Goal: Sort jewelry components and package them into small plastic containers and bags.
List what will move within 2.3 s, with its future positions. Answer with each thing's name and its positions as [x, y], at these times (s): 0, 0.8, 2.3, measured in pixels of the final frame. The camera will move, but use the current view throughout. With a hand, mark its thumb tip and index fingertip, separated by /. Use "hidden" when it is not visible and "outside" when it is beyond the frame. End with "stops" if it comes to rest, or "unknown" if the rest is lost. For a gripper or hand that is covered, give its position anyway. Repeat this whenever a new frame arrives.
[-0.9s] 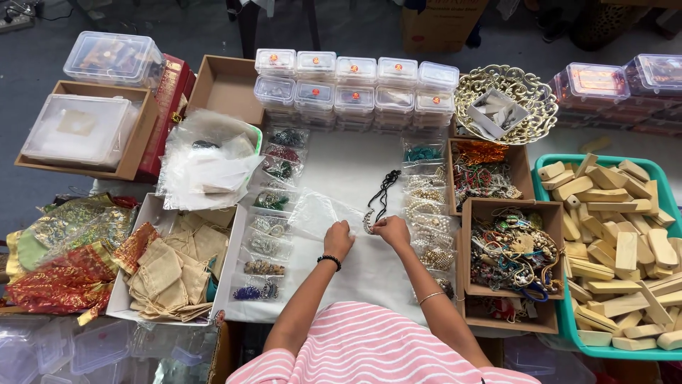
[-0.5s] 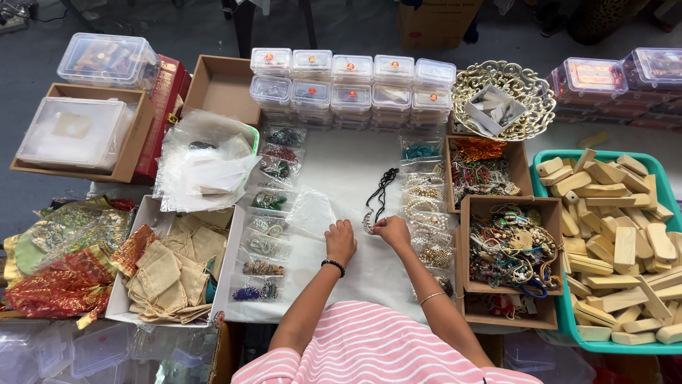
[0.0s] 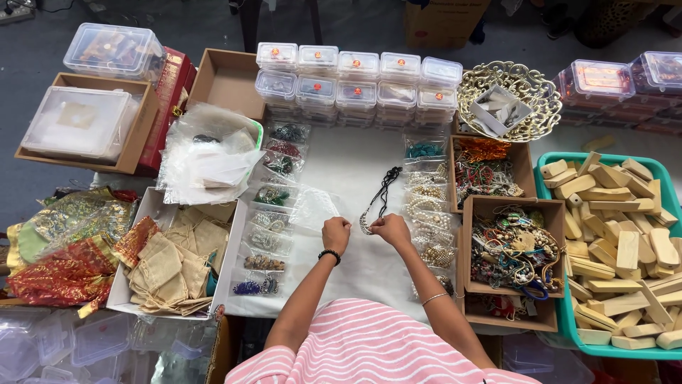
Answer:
right hand: [371, 230]/[374, 227] [371, 230]/[374, 228] [355, 219]/[357, 218]

